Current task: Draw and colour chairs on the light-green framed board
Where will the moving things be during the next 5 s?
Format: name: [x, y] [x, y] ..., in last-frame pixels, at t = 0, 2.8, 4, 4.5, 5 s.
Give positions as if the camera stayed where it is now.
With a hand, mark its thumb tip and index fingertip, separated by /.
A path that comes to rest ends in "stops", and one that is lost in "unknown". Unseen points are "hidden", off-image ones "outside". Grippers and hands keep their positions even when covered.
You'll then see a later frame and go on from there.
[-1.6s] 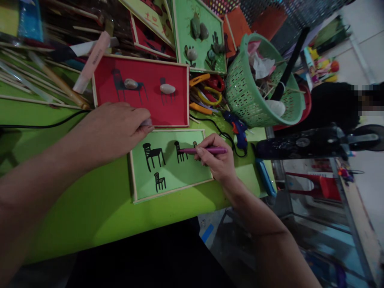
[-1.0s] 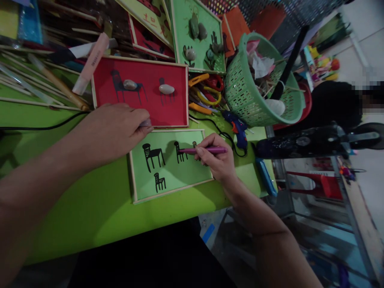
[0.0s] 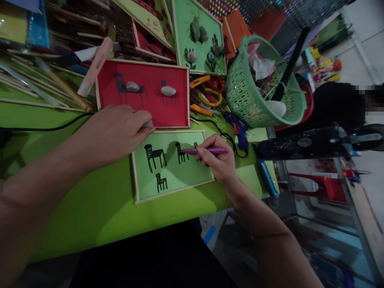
purple pen: [205, 150] [230, 138] [231, 138] [231, 138] [233, 140]
right hand: [196, 148]/[200, 151] [238, 128]/[232, 138] [236, 128]/[231, 137] [238, 128]/[232, 138] [244, 130]/[235, 139]

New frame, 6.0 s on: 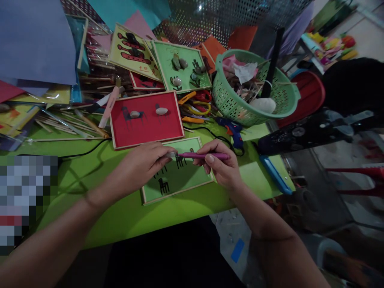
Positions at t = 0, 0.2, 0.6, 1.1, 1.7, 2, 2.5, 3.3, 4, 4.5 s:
purple pen: [203, 156] [200, 158] [201, 163] [201, 163] [214, 137] [211, 128] hidden hidden hidden hidden
translucent pen cap: [172, 154] [174, 157] [178, 164] [182, 164] [193, 128] [199, 120] hidden hidden hidden hidden
left hand: [171, 157]/[174, 156] [172, 159]/[179, 156] [176, 164]/[178, 167] [180, 164]/[180, 166] [137, 120]/[137, 109] [130, 101]/[131, 98] [158, 105]/[158, 101] [205, 167]/[223, 148] [210, 170]/[223, 150] [210, 155]/[211, 154]
right hand: [204, 156]/[199, 153] [198, 162]/[192, 156] [210, 155]/[196, 160] [209, 153]/[192, 163] [213, 141]/[215, 136] [214, 134]/[214, 130] [273, 126]/[215, 106] [267, 134]/[207, 113] [270, 136]/[216, 109] [259, 145]/[204, 118]

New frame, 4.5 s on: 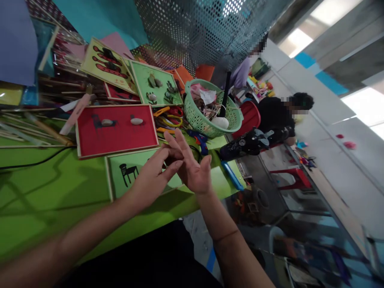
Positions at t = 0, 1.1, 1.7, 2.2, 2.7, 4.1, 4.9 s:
left hand: [180, 161]/[182, 160] [174, 158]/[170, 159] [172, 159]/[174, 160] [171, 160]/[172, 163] [170, 160]/[170, 165] [170, 156]/[172, 158] [179, 158]/[177, 160]
right hand: [211, 151]/[175, 131] [200, 148]/[160, 141] [189, 146]/[162, 158] [184, 146]/[161, 159] [183, 145]/[164, 158] [187, 140]/[159, 148] [194, 137]/[163, 140]

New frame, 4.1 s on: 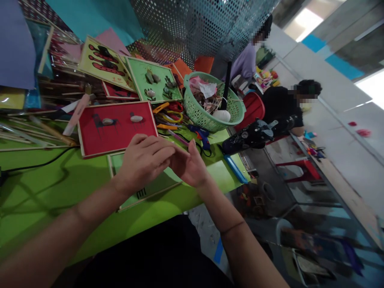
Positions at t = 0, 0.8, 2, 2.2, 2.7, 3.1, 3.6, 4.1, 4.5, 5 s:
left hand: [170, 152]/[173, 154] [179, 153]/[177, 155] [179, 155]/[175, 161] [177, 156]/[174, 161] [179, 156]/[176, 162] [178, 156]/[178, 162] [172, 157]/[173, 163] [171, 157]/[172, 164] [171, 155]/[170, 161] [173, 154]/[171, 156]
right hand: [187, 135]/[160, 144] [194, 132]/[163, 136] [191, 144]/[162, 132] [183, 154]/[163, 132] [187, 152]/[163, 131] [185, 153]/[167, 127] [166, 167]/[171, 127] [167, 167]/[174, 129] [184, 156]/[174, 126] [187, 141]/[172, 130]

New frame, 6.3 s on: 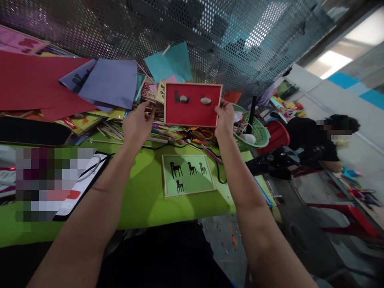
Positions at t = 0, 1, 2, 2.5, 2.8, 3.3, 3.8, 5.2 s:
white marker with black cap: [141, 121] [141, 121] [141, 121] [138, 125] [162, 133] [208, 149] [183, 193] [152, 186]
pale pink highlighter: hidden [163, 142] [154, 145] stops
left hand: [151, 117]/[150, 106] [151, 142]/[153, 140] [201, 141]/[200, 140] [198, 138]/[199, 136] [190, 127]/[190, 126] [178, 131]/[179, 134] [188, 141]/[186, 142] [192, 143]/[189, 146]
right hand: [214, 104]/[213, 99] [190, 120]/[185, 115] unknown

